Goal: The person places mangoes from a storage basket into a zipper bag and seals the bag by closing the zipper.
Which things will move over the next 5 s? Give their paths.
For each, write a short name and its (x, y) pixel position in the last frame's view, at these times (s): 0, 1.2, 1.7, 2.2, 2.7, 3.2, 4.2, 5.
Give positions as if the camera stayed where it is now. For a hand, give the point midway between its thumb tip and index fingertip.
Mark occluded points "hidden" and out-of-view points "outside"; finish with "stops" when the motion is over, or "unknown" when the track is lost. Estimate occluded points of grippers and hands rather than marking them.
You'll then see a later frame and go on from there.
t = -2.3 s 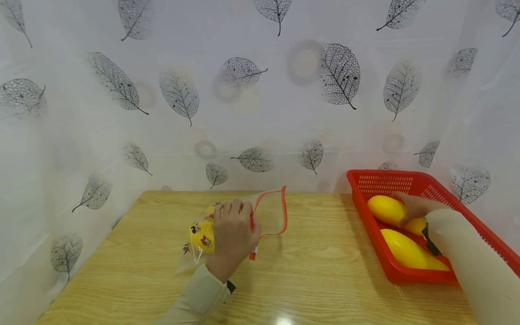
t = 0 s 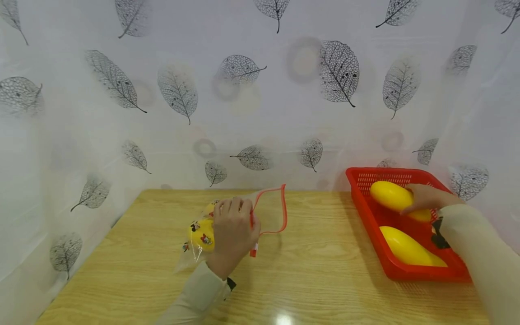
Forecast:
yellow mango: (399, 200) (399, 182) (391, 178) (380, 174) (369, 171) (360, 171) (343, 170) (330, 174)
right hand: (402, 202) (400, 185) (392, 180) (381, 176) (371, 173) (360, 173) (344, 174) (332, 177)

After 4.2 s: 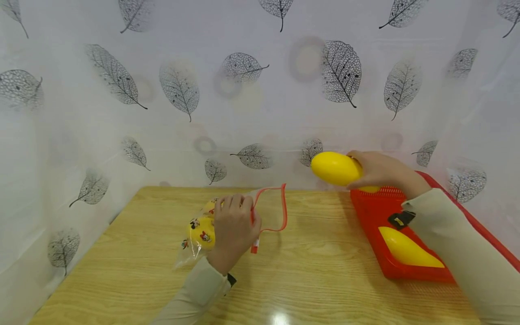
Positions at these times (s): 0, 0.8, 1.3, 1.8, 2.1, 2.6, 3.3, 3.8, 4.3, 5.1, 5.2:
yellow mango: (344, 171) (331, 174) (323, 178) (317, 184) (314, 186) (309, 193) (300, 199) (295, 202) (290, 206) (280, 211) (279, 211)
right hand: (345, 174) (333, 177) (325, 180) (319, 185) (317, 189) (311, 195) (304, 202) (298, 204) (294, 207) (284, 212) (283, 213)

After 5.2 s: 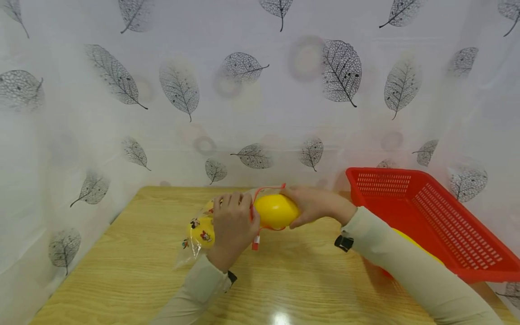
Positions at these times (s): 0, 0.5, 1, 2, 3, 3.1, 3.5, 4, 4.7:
clear zipper bag with red zipper and cartoon print: (235, 222) (235, 222) (235, 222) (235, 222) (237, 221) (237, 221) (246, 211) (255, 198) (251, 208)
yellow mango: (279, 210) (274, 215) (271, 217) (268, 218) (268, 218) (267, 217) (268, 202) (272, 194) (265, 207)
left hand: (251, 206) (251, 205) (252, 205) (250, 205) (245, 200) (241, 197) (227, 181) (222, 170) (228, 172)
right hand: (284, 212) (281, 215) (281, 215) (291, 216) (284, 197) (284, 193) (283, 175) (285, 152) (282, 171)

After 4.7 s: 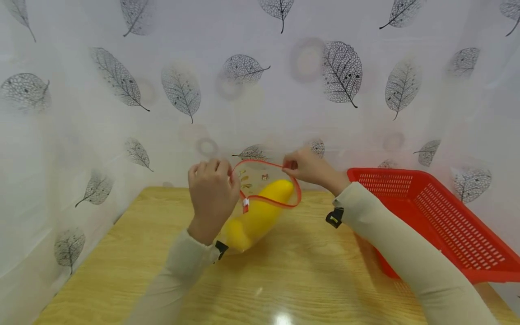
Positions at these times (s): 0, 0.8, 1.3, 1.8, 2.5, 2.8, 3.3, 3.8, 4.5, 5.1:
clear zipper bag with red zipper and cartoon print: (253, 209) (252, 227) (253, 227) (253, 228) (253, 225) (254, 223) (254, 219) (252, 223) stops
yellow mango: (266, 208) (271, 225) (272, 222) (272, 224) (272, 213) (276, 209) (278, 206) (280, 211) (279, 215) (279, 215)
left hand: (229, 173) (242, 194) (245, 196) (246, 201) (254, 210) (262, 208) (268, 203) stops
right hand: (283, 172) (285, 208) (284, 208) (287, 201) (287, 184) (286, 182) (285, 178) (293, 178) (328, 174) (366, 193)

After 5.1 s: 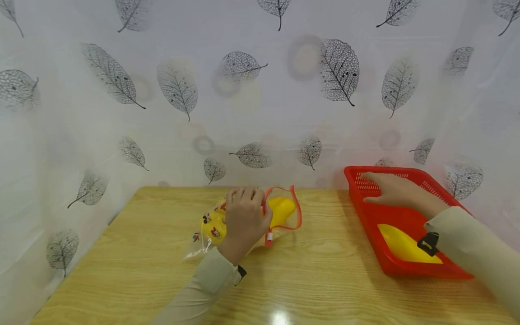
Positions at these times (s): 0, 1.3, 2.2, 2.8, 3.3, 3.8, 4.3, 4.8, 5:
yellow mango: (276, 212) (276, 212) (269, 220) stops
yellow mango: (406, 246) (406, 246) (402, 238) (396, 224) (396, 221) (394, 220) (394, 218) (392, 217) (391, 215)
left hand: (264, 203) (263, 204) (254, 207) (250, 206) (250, 204) (249, 199) (240, 184) stops
right hand: (362, 190) (386, 232) (380, 228) (370, 214) (374, 213) (383, 220) (386, 218) stops

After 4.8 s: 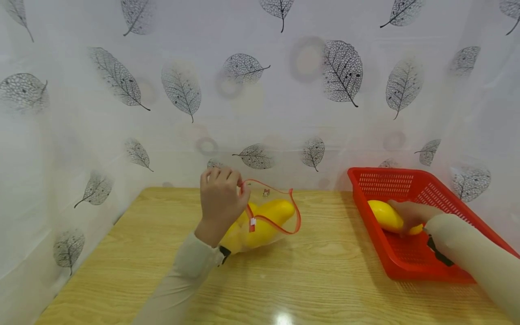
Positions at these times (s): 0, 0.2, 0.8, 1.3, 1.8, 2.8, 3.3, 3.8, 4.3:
yellow mango: (393, 218) (393, 217) (392, 217) (391, 216) (390, 214) (396, 200) (398, 195) (395, 194) (384, 186)
right hand: (392, 223) (394, 222) (393, 221) (389, 221) (389, 219) (400, 204) (402, 199) (400, 198) (388, 188)

